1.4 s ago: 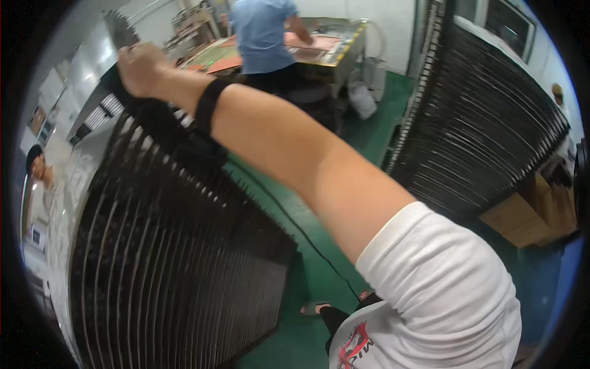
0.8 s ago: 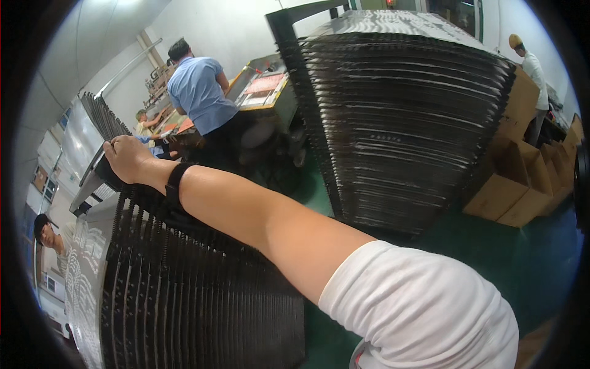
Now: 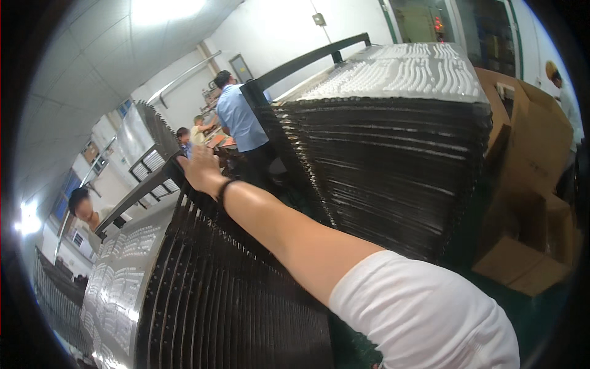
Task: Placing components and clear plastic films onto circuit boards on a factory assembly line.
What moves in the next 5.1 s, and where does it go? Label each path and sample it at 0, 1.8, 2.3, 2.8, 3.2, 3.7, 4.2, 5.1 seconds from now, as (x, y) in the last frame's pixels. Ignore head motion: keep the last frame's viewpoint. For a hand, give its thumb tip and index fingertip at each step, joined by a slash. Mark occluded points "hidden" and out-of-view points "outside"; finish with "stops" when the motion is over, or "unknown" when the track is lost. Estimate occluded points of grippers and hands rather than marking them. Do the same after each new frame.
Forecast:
dark metal drying rack loaded with printed films: (203, 281) outside stops
right hand: (177, 165)/(189, 157) outside outside outside outside outside outside outside

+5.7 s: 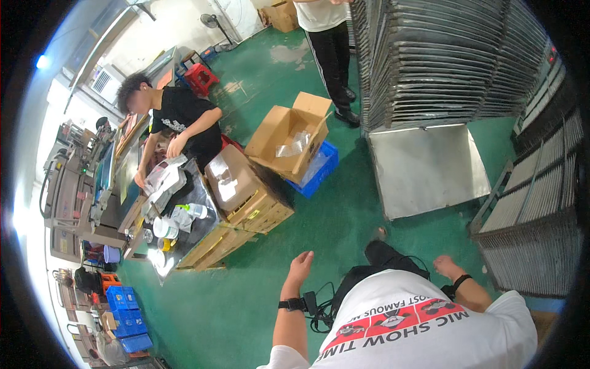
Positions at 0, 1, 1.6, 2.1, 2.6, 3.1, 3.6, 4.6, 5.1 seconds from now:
metal drying rack with raised silver shelves: (442, 83) (442, 83) (442, 83) (464, 50) (498, 45) (506, 31) (458, 3) (380, 3) outside
left hand: (312, 253)/(308, 253) (372, 145)/(366, 149) (446, 142)/(437, 144) (486, 149)/(474, 150) (509, 101)/(496, 90) (527, 49)/(517, 38) (483, 16)/(474, 22) outside outside
right hand: (433, 266)/(434, 267) (437, 265)/(436, 271) (488, 218)/(487, 221) (517, 198)/(518, 200) (516, 143)/(515, 144) (517, 44)/(512, 40) (481, 28)/(474, 27) (423, 20)/(417, 11) (411, 13)/(405, 6)

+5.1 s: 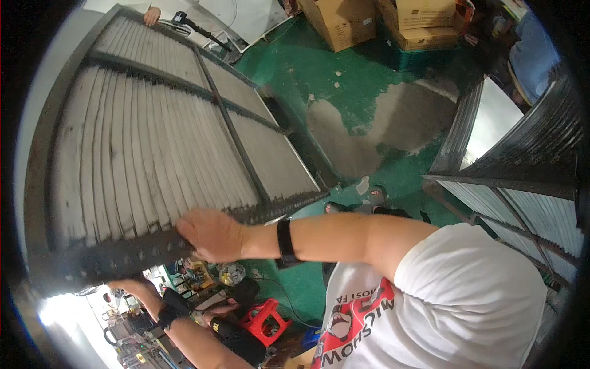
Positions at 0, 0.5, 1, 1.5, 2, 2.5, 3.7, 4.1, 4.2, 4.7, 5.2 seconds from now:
metal drying rack with raised silver shelves: (157, 157) (136, 146) (117, 165) (128, 157) (125, 156) (217, 101) (293, 59) (325, 50) stops
left hand: (107, 284)/(112, 261) (82, 224)/(96, 212) (85, 239)/(98, 222) (96, 248)/(101, 240) (94, 239)/(103, 226) (150, 266)/(158, 255) (200, 284)/(204, 283) (169, 245)/(173, 244) (164, 235)/(168, 233) (158, 213)/(153, 210) (168, 210)/(159, 208)
right hand: (196, 250)/(182, 228) (174, 116)/(179, 93) (168, 140)/(171, 117) (170, 154)/(166, 133) (172, 150)/(168, 125) (191, 88)/(199, 74) (390, 14)/(401, 8) (365, 181)/(379, 176) (347, 227)/(358, 224) (244, 211)/(252, 214) (207, 162)/(215, 158)

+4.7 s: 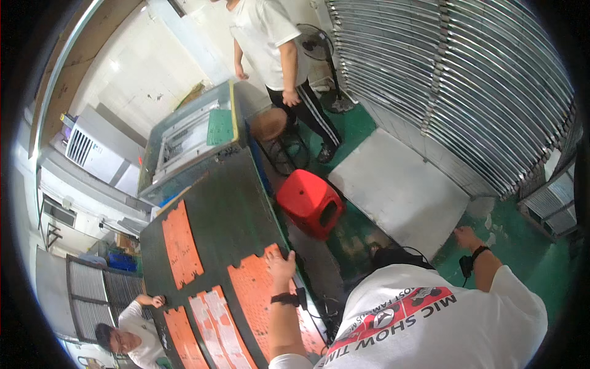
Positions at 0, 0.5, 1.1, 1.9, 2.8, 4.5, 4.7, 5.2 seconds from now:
red plastic stool: (310, 203) (310, 203) (307, 201) (361, 277) hidden hidden hidden hidden
bare orange perforated board: (265, 304) (265, 304) (265, 304) (265, 304) (265, 304) (239, 222) (234, 208) (227, 210)
left hand: (294, 252)/(274, 248) (305, 250)/(279, 247) (310, 260)/(285, 258) (297, 249)/(271, 238) (285, 232)/(269, 227) (289, 283)/(270, 290) (273, 304)/(258, 313) (245, 356)/outside
right hand: (454, 232)/(455, 235) (362, 193)/(367, 191) (304, 191)/(306, 186) (356, 285)/(355, 283) (322, 258)/(318, 255) (278, 249)/(265, 244) (265, 229)/(257, 221) (266, 226)/(254, 217)

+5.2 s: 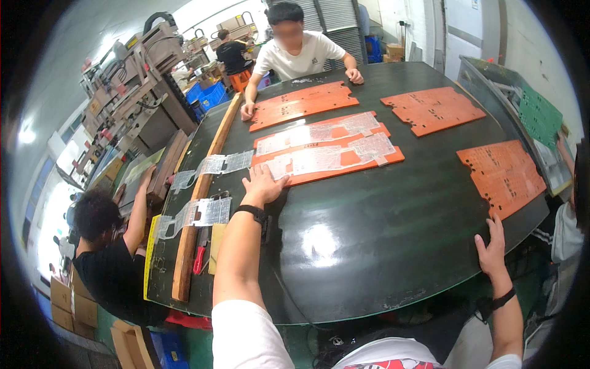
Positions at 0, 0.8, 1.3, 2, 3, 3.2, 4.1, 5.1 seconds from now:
orange board covered with clear circuit films: (325, 149) (321, 146) (333, 162) (383, 242) (361, 246) (358, 248) (377, 241) (375, 238)
left hand: (287, 178)/(263, 166) (294, 177)/(273, 167) (308, 202)/(279, 184) (361, 312)/(323, 283) (435, 282)/(418, 242) (391, 294)/(369, 255) (357, 312)/(322, 266) (352, 316)/(318, 272)
right hand: (478, 237)/(489, 218) (379, 156)/(378, 137) (394, 182)/(395, 157) (458, 272)/(462, 238) (432, 256)/(446, 219) (432, 254)/(441, 219) (345, 293)/(333, 261) (448, 252)/(456, 220)

